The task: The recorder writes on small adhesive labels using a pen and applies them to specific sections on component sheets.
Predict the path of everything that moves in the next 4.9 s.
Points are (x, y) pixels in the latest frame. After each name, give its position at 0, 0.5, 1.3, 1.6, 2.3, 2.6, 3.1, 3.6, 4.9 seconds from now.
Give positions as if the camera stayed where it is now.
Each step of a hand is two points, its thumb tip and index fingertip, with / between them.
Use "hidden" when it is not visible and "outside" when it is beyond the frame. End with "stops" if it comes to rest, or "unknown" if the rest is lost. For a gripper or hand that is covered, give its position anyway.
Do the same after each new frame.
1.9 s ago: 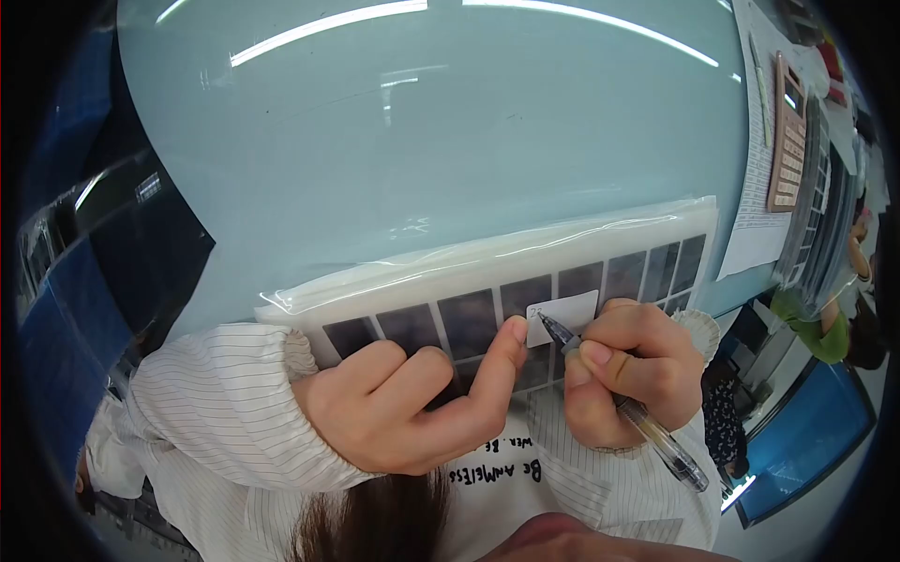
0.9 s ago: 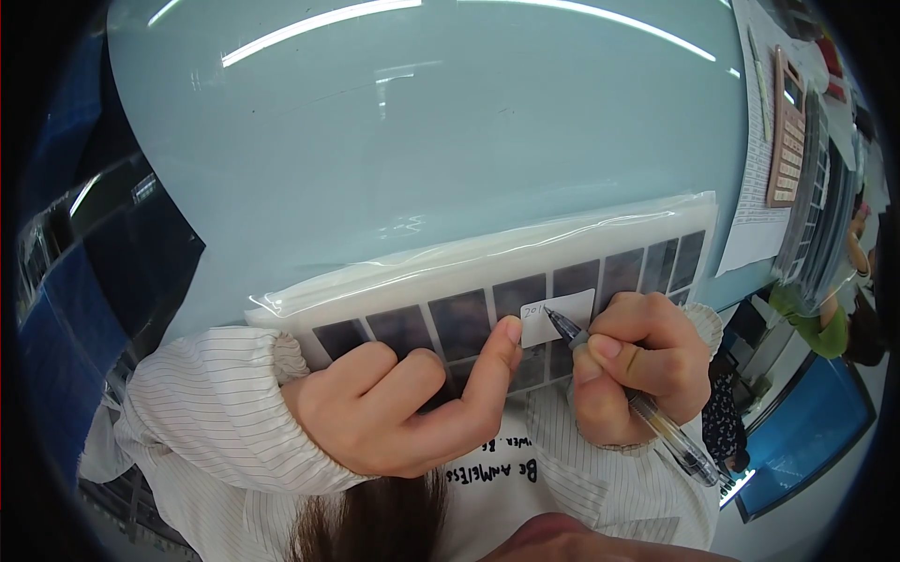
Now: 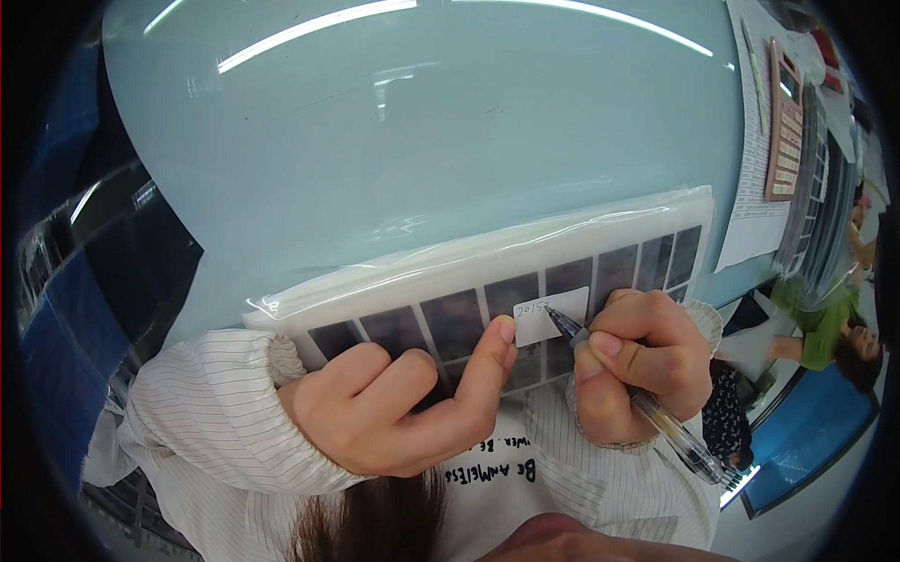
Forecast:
clear pen with black grip: (638, 399) (642, 399) (657, 394) (649, 394) (611, 419) (609, 416) (608, 422) (618, 421) (620, 415)
left hand: (469, 355)/(454, 360) (444, 364)/(469, 364) (469, 358)/(455, 358) (466, 359)/(454, 360) (451, 369)/(475, 344) (455, 358)/(458, 354) (450, 363)/(464, 350) (450, 371)/(480, 346) unknown
right hand: (564, 355)/(599, 349) (572, 352)/(612, 349) (581, 348)/(625, 345) (583, 344)/(625, 345) (548, 380)/(584, 384) (543, 379)/(578, 381) (545, 380)/(581, 383) (549, 382)/(587, 380) (560, 373)/(597, 371)

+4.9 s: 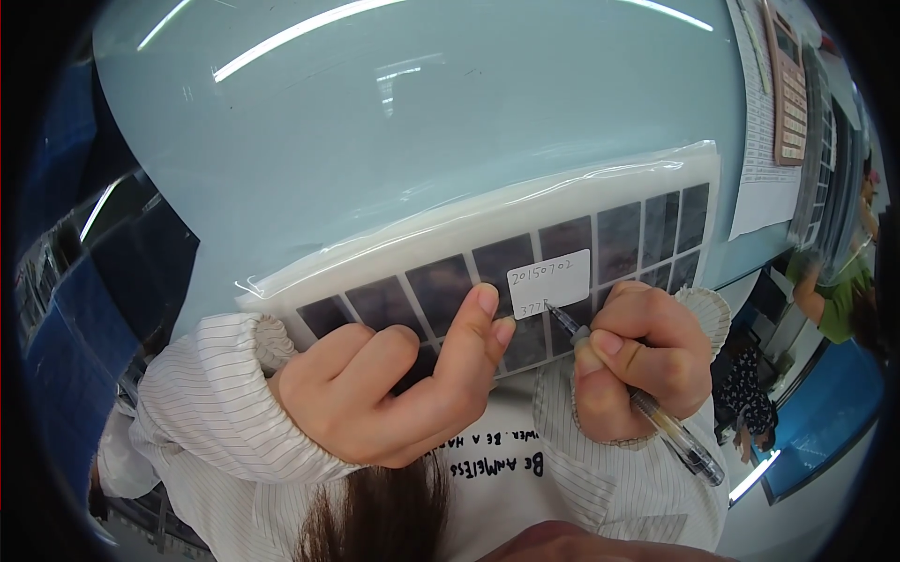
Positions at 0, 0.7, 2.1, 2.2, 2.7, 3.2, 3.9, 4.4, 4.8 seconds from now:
clear pen with black grip: (637, 396) (654, 386) (768, 254) (755, 246) (667, 223) (767, 168) (782, 156) stops
bagged sheet pack with white label: (487, 277) (487, 277) (147, 351) (146, 309) (124, 260) (123, 269) (166, 395) stops
stack of black-grid sheets: hidden hidden (830, 165) (830, 165) (830, 165) (830, 165) (830, 165) (812, 128) (797, 123)
right hand: (570, 351)/(607, 345) (590, 348)/(625, 344) (765, 219)/(767, 221) (739, 203)/(746, 203) (647, 193)/(669, 172) (768, 192)/(788, 152) (794, 182)/(835, 179) (774, 166)/(815, 152) (814, 167)/(795, 167)

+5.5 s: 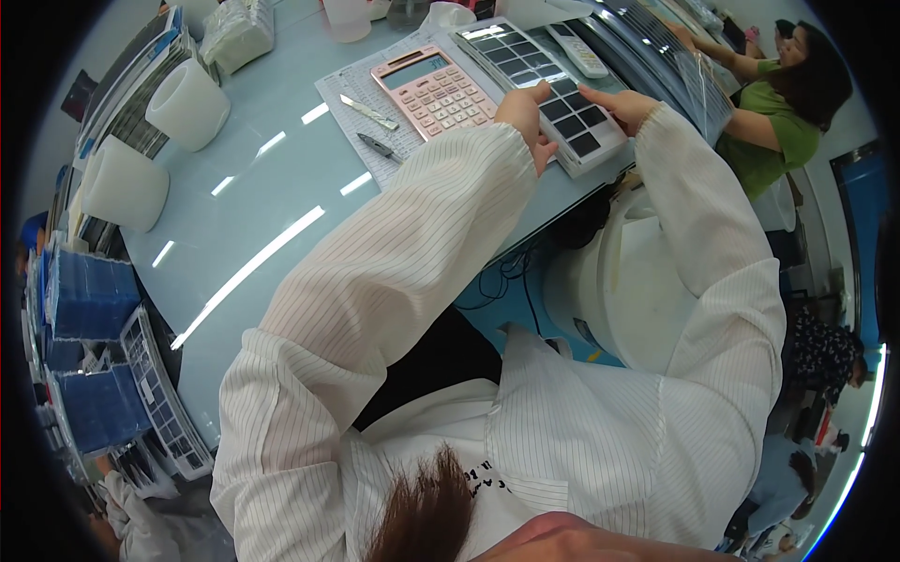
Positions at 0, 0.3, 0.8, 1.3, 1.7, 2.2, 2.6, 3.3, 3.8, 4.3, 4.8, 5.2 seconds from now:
stack of black-grid sheets: (541, 91) (536, 85) (530, 83) (415, 166) (252, 315) (277, 337) (267, 325) (265, 332) (265, 332) (265, 332) (262, 343) (268, 337)
black-grid component sheet: hidden hidden hidden hidden (254, 306) (274, 327) (261, 310) (319, 143) (368, 90) (380, 91) stops
black-grid component sheet: hidden hidden hidden hidden hidden hidden hidden (255, 327) (255, 327) (255, 327) (258, 346) (261, 337)
left hand: (546, 88)/(524, 118) (539, 86)/(531, 113) (556, 99)/(545, 109) (425, 117)/(419, 113) (237, 330)/(241, 281) (257, 348)/(264, 307) (229, 312)/(230, 270) (238, 377)/(219, 345) (241, 383)/(218, 350) (240, 386)/(220, 350) (252, 400)/(174, 332) (263, 399)/(183, 335)
right hand: (575, 91)/(590, 110) (581, 70)/(586, 99) (561, 82)/(566, 91) (483, 176)/(470, 159) (378, 293)/(401, 276) (334, 281)/(331, 248) (309, 262)/(307, 222) (356, 185)/(374, 161) (415, 124)/(437, 96) (372, 200)/(379, 121) (338, 399)/(286, 271) (354, 344)/(274, 263)

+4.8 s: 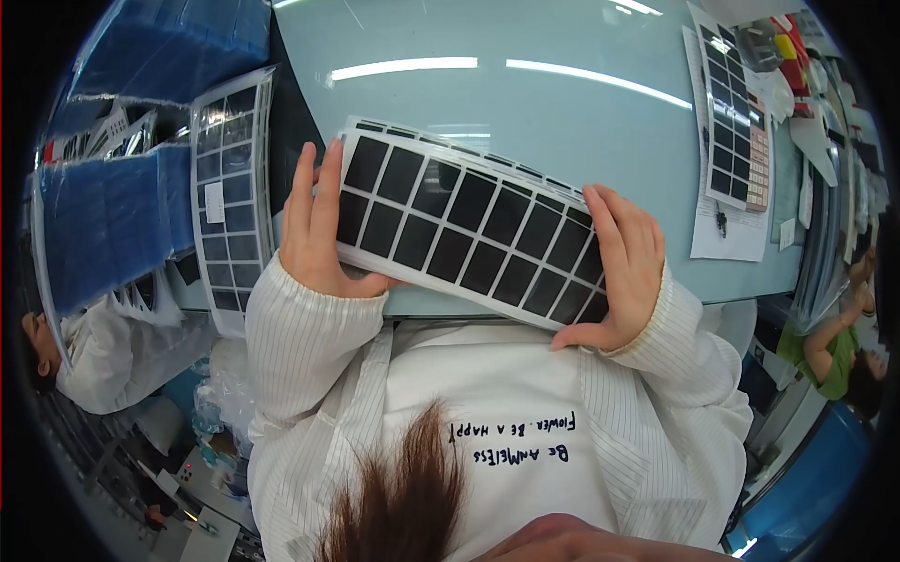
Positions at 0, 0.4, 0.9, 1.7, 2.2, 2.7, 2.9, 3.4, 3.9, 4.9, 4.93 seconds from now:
stack of black-grid sheets: (474, 228) (480, 222) (461, 216) (473, 226) (456, 212) stops
black-grid component sheet: (474, 232) (482, 222) (461, 207) (471, 227) (478, 196) (509, 45) (505, 41) hidden hidden hidden hidden
black-grid component sheet: hidden hidden hidden hidden hidden (467, 201) (467, 201) (513, 51) (515, 39) hidden hidden
black-grid component sheet: hidden hidden hidden hidden hidden hidden hidden (452, 205) (463, 201) (527, 47) (527, 47)
left hand: (399, 278)/(337, 143) (418, 283)/(357, 157) (394, 273)/(315, 140) (377, 260)/(312, 141) (379, 261)/(334, 198) (435, 248)/(452, 210) (335, 211)/(344, 173) (396, 246)/(404, 219) (439, 246)/(442, 214) (428, 261)/(450, 238) (429, 262)/(450, 238)
right hand: (557, 348)/(596, 196) (597, 303)/(588, 176) (581, 307)/(576, 180) (614, 304)/(649, 219) (601, 227)/(602, 177) (620, 94)/(631, 62) (611, 205)/(608, 139) (633, 112)/(635, 67) (599, 243)/(591, 191) (642, 75)/(647, 48) (641, 79)/(647, 48)

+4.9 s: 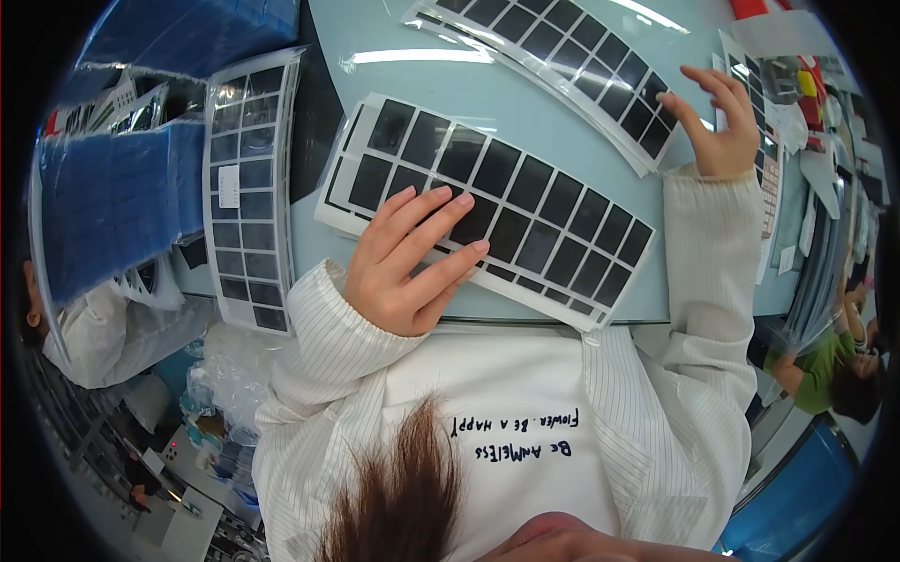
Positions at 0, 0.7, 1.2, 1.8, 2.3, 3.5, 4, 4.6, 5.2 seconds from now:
black-grid component sheet: (499, 201) (588, 58) (594, 58) hidden hidden hidden hidden hidden hidden
black-grid component sheet: hidden (483, 209) (495, 200) (589, 52) (589, 52) hidden hidden hidden hidden
black-grid component sheet: hidden hidden hidden (493, 211) (506, 203) (588, 55) hidden hidden hidden
black-grid component sheet: hidden hidden hidden hidden hidden (515, 147) (573, 50) hidden hidden
black-grid component sheet: hidden hidden hidden hidden hidden hidden (487, 194) (591, 56) (595, 60)
right hand: (674, 105)/(684, 76) (666, 106)/(678, 71) (604, 233)/(608, 200) (617, 194)/(629, 149) (597, 232)/(606, 191) (619, 202)/(627, 148) (634, 161)/(652, 103) (661, 106)/(676, 72) (593, 238)/(600, 184)

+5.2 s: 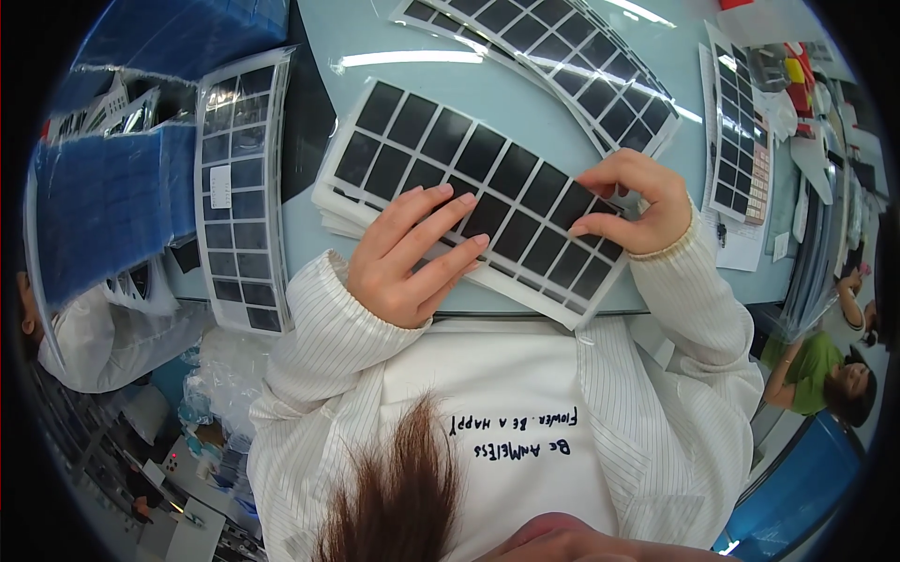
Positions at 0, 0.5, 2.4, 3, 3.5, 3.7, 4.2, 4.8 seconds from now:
black-grid component sheet: (482, 190) (558, 43) hidden hidden hidden hidden hidden hidden
black-grid component sheet: hidden hidden (482, 203) (592, 70) (594, 61) (594, 61) hidden hidden
black-grid component sheet: hidden hidden hidden (481, 209) (484, 201) (503, 158) (581, 51) hidden
black-grid component sheet: hidden hidden hidden hidden hidden hidden (476, 206) (621, 59)
left hand: (460, 261)/(477, 238) (464, 264)/(473, 242) (474, 265)/(480, 236) (480, 268)/(483, 236) stops
right hand: (583, 229)/(588, 176) (609, 165)/(622, 113) (565, 253)/(574, 185) (648, 99)/(668, 54) (571, 257)/(578, 182) (601, 210)/(613, 141) (583, 237)/(590, 148) (653, 107)/(679, 57)

